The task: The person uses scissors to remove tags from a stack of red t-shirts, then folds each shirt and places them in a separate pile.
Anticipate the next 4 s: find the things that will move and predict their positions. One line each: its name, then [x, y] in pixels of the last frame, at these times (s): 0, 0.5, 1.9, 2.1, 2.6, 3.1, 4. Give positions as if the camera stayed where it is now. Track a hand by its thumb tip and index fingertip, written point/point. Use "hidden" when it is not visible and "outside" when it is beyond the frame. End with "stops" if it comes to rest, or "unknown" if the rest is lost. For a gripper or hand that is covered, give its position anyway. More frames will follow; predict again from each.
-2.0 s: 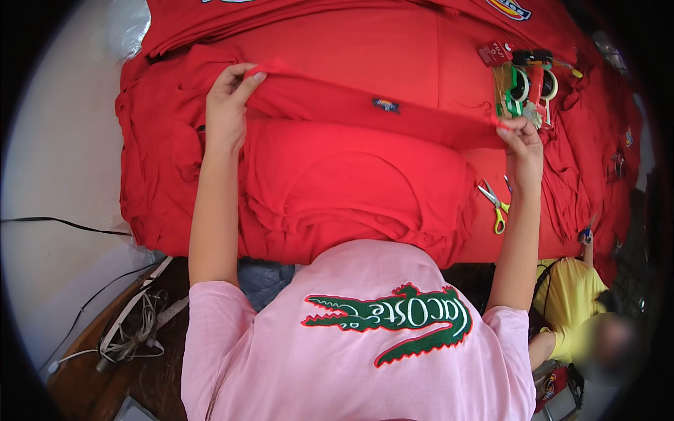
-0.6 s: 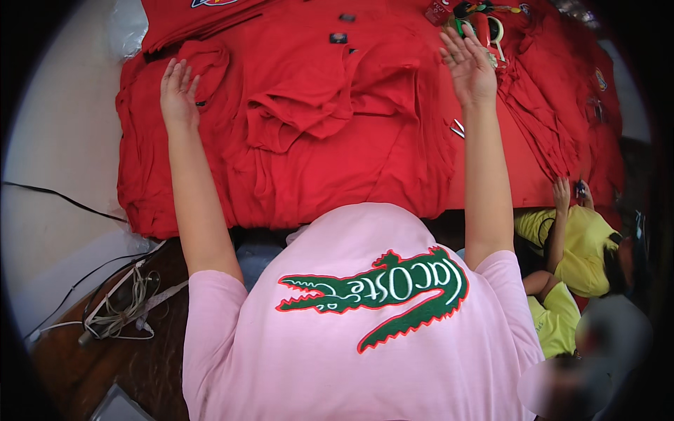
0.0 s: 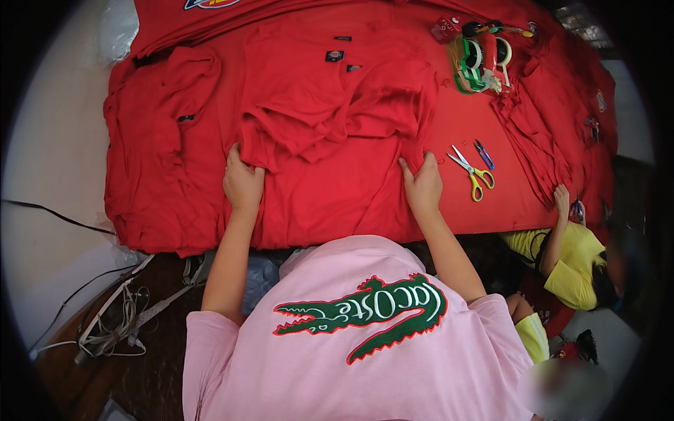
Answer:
red t-shirt: [335, 158] [345, 161] [328, 138] [320, 135] [330, 143] [353, 179] [149, 103]
left hand: [261, 161]/[234, 143] [249, 63]/[228, 49] [242, 208]/[237, 194] [231, 215]/[228, 203] [222, 224]/[223, 213] [251, 293]/[256, 286] unknown
right hand: [401, 160]/[425, 153] [402, 54]/[420, 42] [432, 141]/[427, 137] [435, 134]/[426, 128] [451, 151]/[442, 141] [465, 239]/[459, 237] unknown

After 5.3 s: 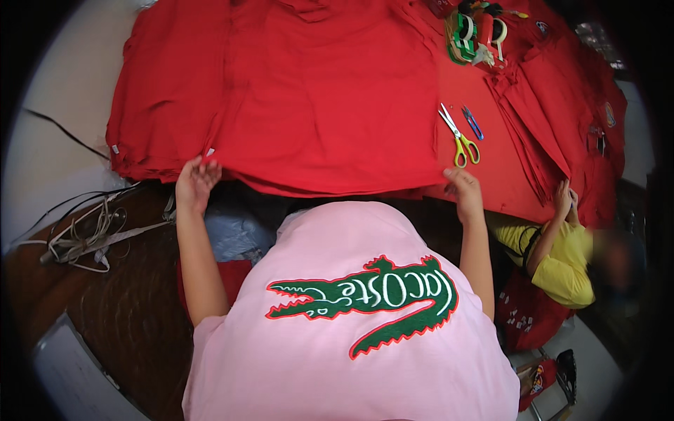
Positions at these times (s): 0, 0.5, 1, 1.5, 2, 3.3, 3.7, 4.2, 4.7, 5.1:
red t-shirt: [332, 95] [326, 76] [333, 62] [296, 175] outside [164, 71] stops
red t-shirt: hidden hidden hidden hidden [333, 89] [333, 89] [333, 89] [322, 83] [334, 81] [328, 59]
left hand: [196, 159]/[201, 167] [219, 139]/[209, 126] [209, 129]/[207, 118] [23, 253]/[32, 259] unknown
right hand: [447, 170]/[446, 179] [428, 135]/[430, 125] [483, 144]/[480, 134] unknown

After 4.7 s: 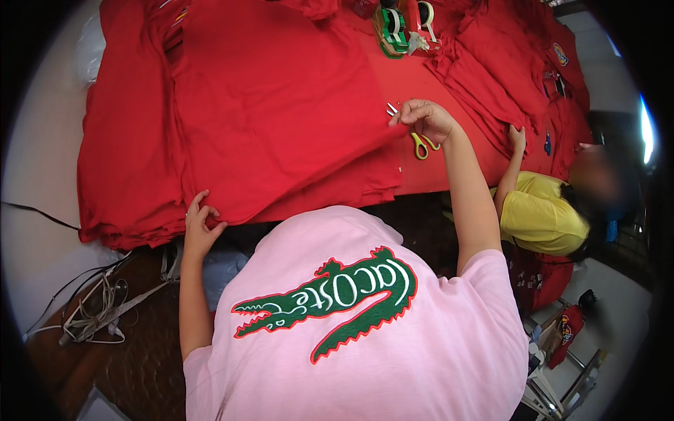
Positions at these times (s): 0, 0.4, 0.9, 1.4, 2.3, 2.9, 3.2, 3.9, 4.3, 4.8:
red t-shirt: [282, 111] [272, 90] [274, 97] [277, 119] [337, 89] outside [97, 149] [126, 146] stops
red t-shirt: hidden hidden hidden hidden hidden [186, 175] [186, 175] [186, 175] [284, 137] [260, 124]
left hand: [222, 226]/[212, 214] [187, 174]/[188, 172] [176, 168]/[185, 165] [199, 232]/[199, 226] [229, 157]/[220, 140] unknown
right hand: [404, 115]/[405, 116] [387, 63]/[388, 69] [380, 96]/[377, 93] [415, 157]/[404, 160] [559, 202]/[538, 190] unknown

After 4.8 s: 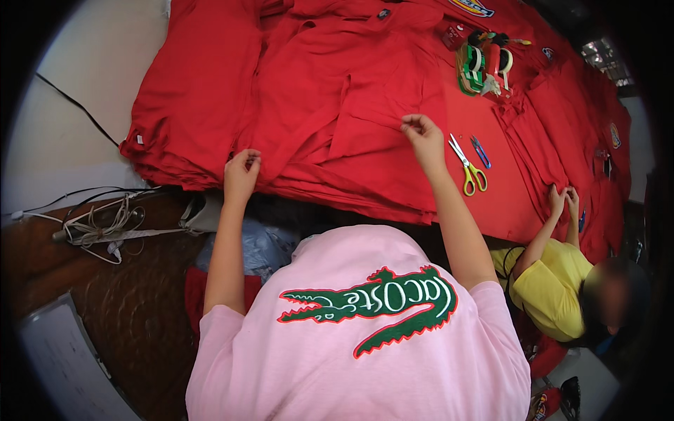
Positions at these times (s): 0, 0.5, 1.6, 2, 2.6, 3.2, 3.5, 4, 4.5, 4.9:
red t-shirt: [342, 105] [324, 94] [296, 104] [270, 105] [333, 105] [328, 102] [103, 182] outside [197, 83] [195, 98]
left hand: [262, 161]/[257, 152] [280, 161]/[278, 149] [246, 136]/[250, 125] [206, 132]/[208, 131] [246, 103]/[254, 114] [238, 153]/[242, 149] [97, 213]/[89, 217] unknown
right hand: [404, 124]/[406, 118] [361, 109]/[370, 101] [506, 182]/[504, 172] [513, 192]/[510, 180] [467, 115]/[459, 124] [452, 175]/[456, 180] [570, 212]/[563, 198] outside [280, 180]/[261, 175] [459, 202]/[462, 204]

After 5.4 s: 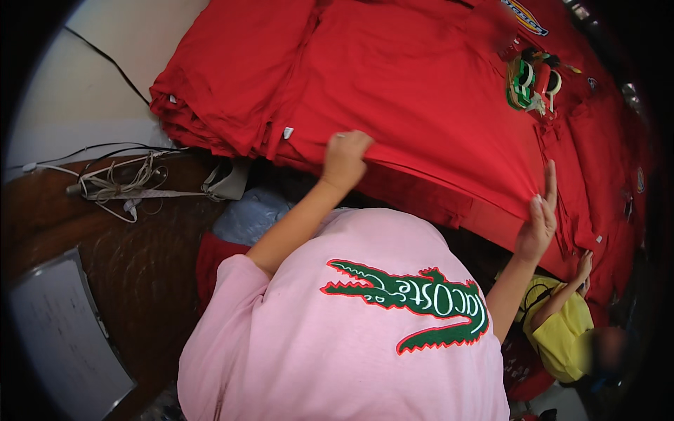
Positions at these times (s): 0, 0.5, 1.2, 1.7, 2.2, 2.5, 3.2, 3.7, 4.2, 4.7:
red t-shirt: [405, 111] [396, 116] [407, 106] [444, 92] [473, 386] [448, 360] [382, 415] outside [411, 411] [413, 407]
left hand: [359, 155]/[370, 141] [300, 205]/[307, 190] [316, 93]/[324, 93] [156, 24]/[170, 5] outside/[99, 346] [496, 346]/[503, 350] [394, 412]/[406, 412] [432, 403]/[435, 402] [446, 381]/[447, 378] [416, 322]/[415, 320]
right hand: [538, 195]/[532, 189] [478, 231]/[482, 242] [495, 129]/[500, 133] [609, 196]/[620, 179] [555, 394]/[566, 385] [495, 366]/[510, 361] outside outside [432, 392]/[431, 396] [451, 388]/[453, 401]

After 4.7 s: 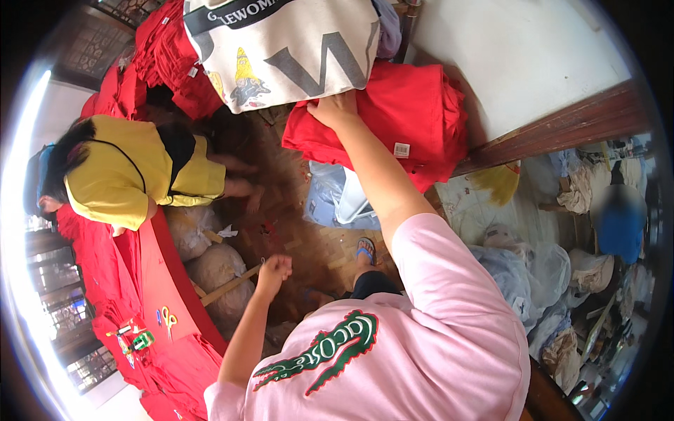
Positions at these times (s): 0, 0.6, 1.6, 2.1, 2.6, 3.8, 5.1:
red t-shirt: [379, 118] [318, 222] stops
left hand: [287, 265]/[289, 262] [270, 368]/[267, 365] [274, 417]/[267, 420] outside outside/[253, 420] outside [161, 408]/[153, 402]
right hand: [307, 103]/[316, 71] [301, 178]/[295, 154] [195, 314]/[188, 306] [167, 344]/[166, 338] [183, 333]/[179, 327] [184, 333]/[176, 321] [121, 363]/[124, 358]

